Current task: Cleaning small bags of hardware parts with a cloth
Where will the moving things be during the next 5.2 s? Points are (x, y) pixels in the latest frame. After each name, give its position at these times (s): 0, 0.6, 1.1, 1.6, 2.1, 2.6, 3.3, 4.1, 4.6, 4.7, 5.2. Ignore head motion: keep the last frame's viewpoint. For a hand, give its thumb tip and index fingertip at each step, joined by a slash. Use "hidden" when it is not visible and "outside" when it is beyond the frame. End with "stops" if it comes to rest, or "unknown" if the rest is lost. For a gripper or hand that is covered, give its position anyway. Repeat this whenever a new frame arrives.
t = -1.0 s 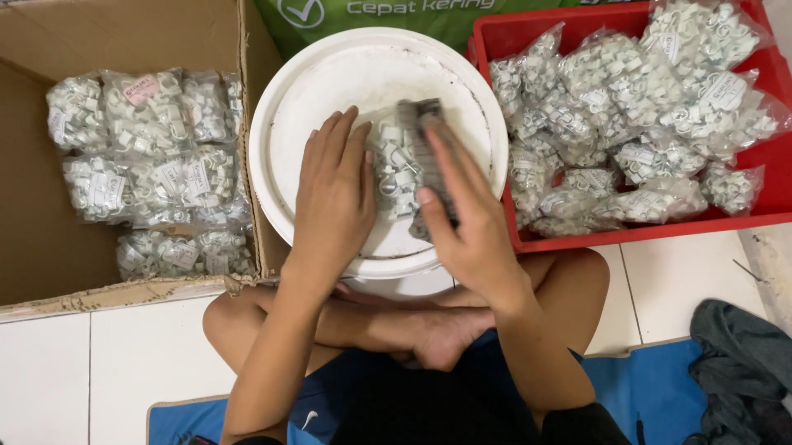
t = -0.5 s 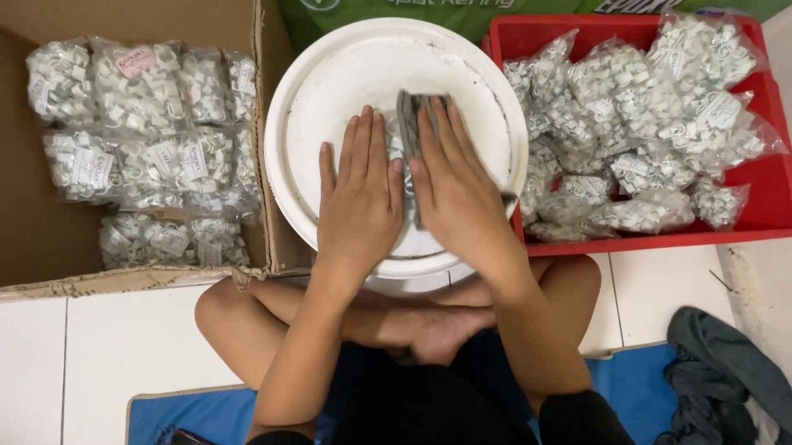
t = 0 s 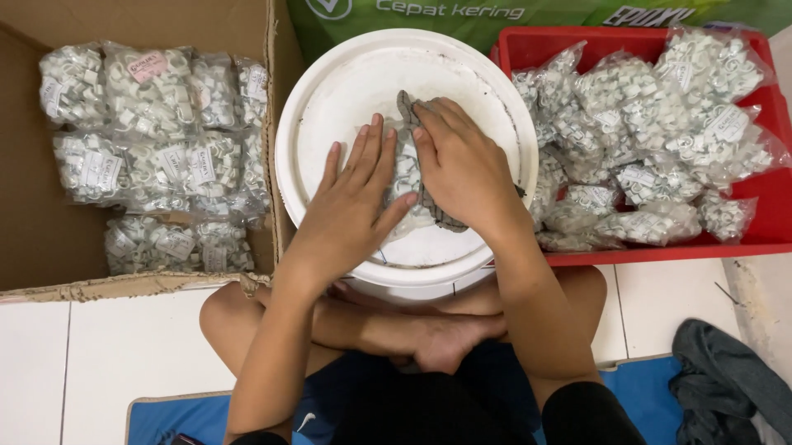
grey cloth: (436, 163) (430, 172) (428, 200) (425, 175) (416, 151) (407, 146) (434, 188) (441, 142) (444, 149) (437, 129) (472, 193)
clear bag of white cable clips: (403, 173) (409, 171) (409, 170) (406, 168) (404, 164) (402, 166) (409, 168) (401, 148) (408, 145) (408, 141) (414, 147)
left hand: (414, 197)/(395, 129) (421, 224)/(384, 137) (413, 227)/(382, 133) (425, 226)/(365, 120) (410, 220)/(358, 123) (421, 221)/(385, 129) (416, 219)/(398, 131) (423, 154)/(411, 109) (429, 155)/(412, 109) (427, 157)/(410, 112) (429, 154)/(405, 113)
right hand: (420, 130)/(417, 108) (403, 182)/(394, 136) (414, 235)/(379, 203) (390, 142)/(363, 114) (386, 191)/(381, 148) (397, 146)/(390, 107) (428, 232)/(427, 182) (436, 126)/(441, 85) (441, 144)/(445, 109) (429, 108)/(428, 76) (480, 184)/(484, 167)

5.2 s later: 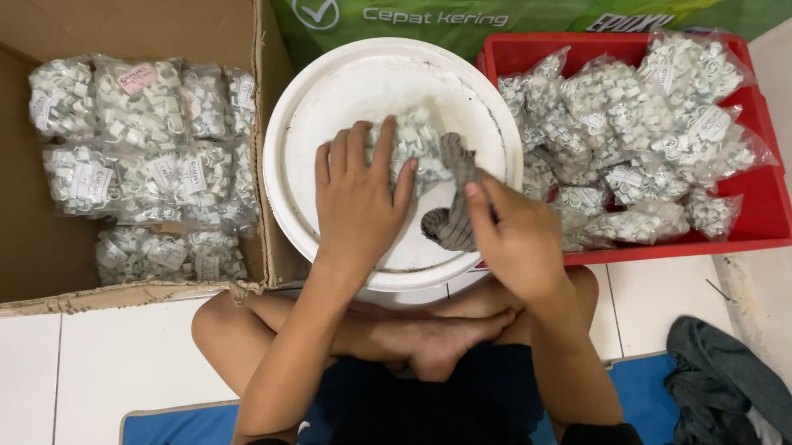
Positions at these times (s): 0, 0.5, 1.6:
grey cloth: (458, 198) (425, 176) (480, 158)
clear bag of white cable clips: (398, 155) (395, 172) (400, 177)
left hand: (413, 161)/(388, 121) (393, 176)/(380, 130) (364, 175)/(344, 121)
right hand: (465, 189)/(469, 172) (413, 179)/(423, 150) (502, 122)/(489, 111)

